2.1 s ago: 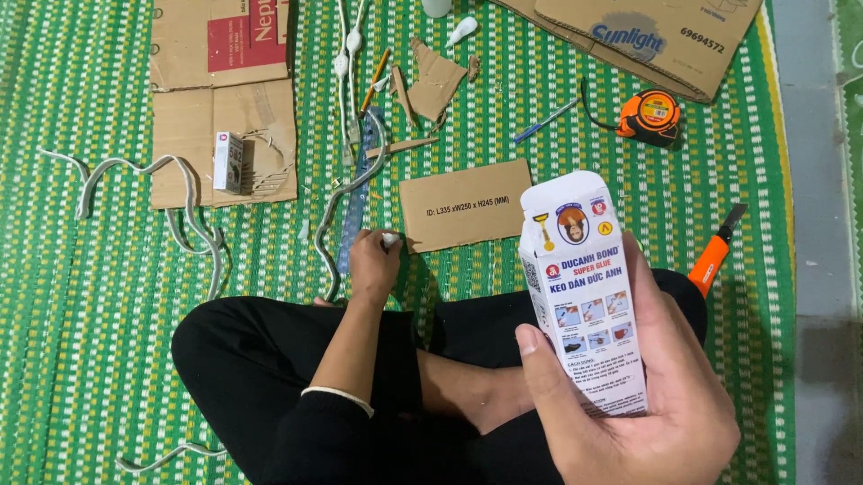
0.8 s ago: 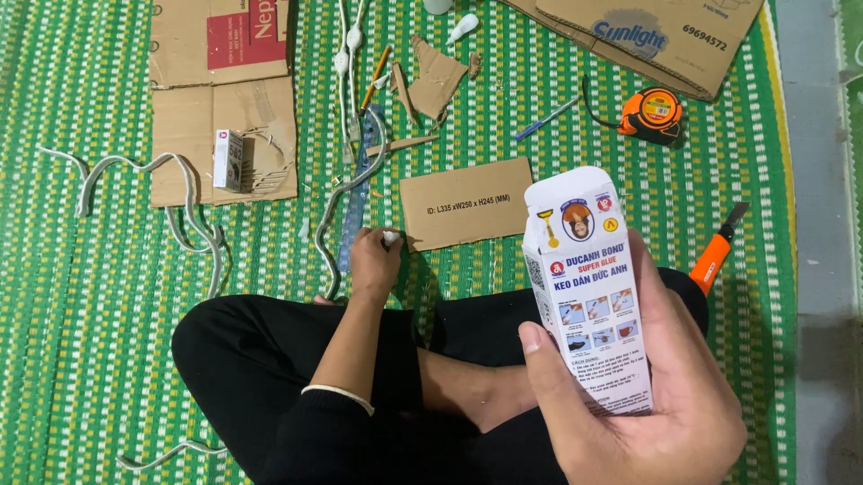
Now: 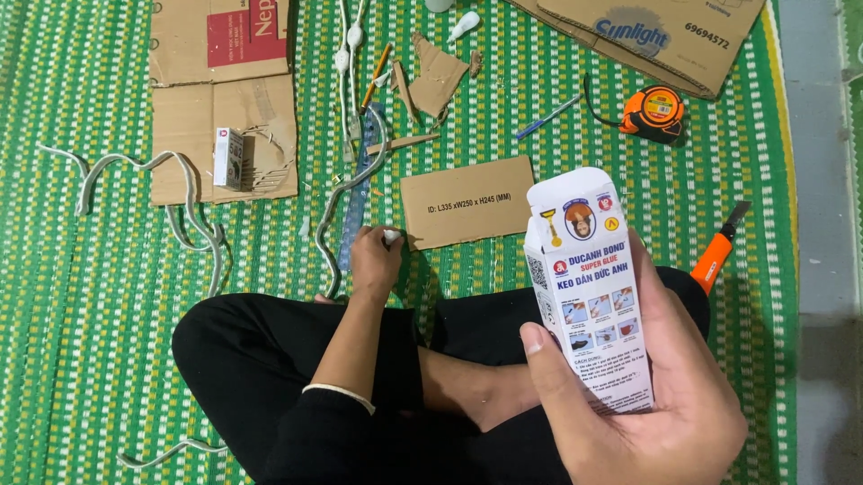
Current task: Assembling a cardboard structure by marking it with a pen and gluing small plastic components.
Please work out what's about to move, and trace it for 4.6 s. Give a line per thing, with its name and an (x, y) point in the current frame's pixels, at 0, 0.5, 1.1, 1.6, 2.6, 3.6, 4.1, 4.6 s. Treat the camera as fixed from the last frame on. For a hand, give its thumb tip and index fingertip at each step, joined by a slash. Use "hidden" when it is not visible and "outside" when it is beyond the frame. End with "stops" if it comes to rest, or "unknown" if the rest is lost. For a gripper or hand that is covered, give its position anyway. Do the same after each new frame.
white super glue box: (591, 288) (590, 287) (588, 284) (590, 282) (563, 220) (533, 224) stops
small white glue bottle: (391, 237) (390, 236) (390, 237) (388, 239) (414, 280) (510, 324) (509, 349) (511, 359)
white glue nozzle cap: hidden hidden hidden hidden (406, 255) (517, 309) (508, 338) (507, 351)
left hand: (399, 242)/(395, 235) (399, 242)/(395, 235) (398, 243)/(393, 236) (397, 243)/(393, 236) (426, 286)/(440, 307) (476, 356)/(453, 278) (507, 370)/(444, 333) (495, 372)/(482, 320)
right hand: (534, 353)/(620, 244) (534, 349)/(618, 241) (535, 347)/(617, 240) (534, 343)/(621, 238) (566, 238)/(585, 223) (504, 345)/(485, 318) (511, 373)/(519, 337) (502, 382)/(507, 354)

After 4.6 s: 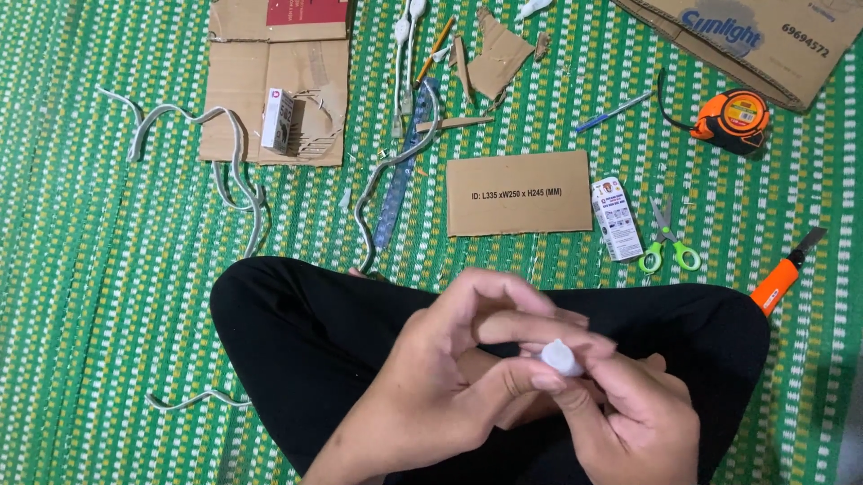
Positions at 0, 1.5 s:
white glue nozzle cap: (557, 350) (515, 328)
left hand: (551, 373)/(541, 315) (528, 364)/(505, 314)
right hand: (542, 381)/(551, 353) (531, 361)/(549, 320)

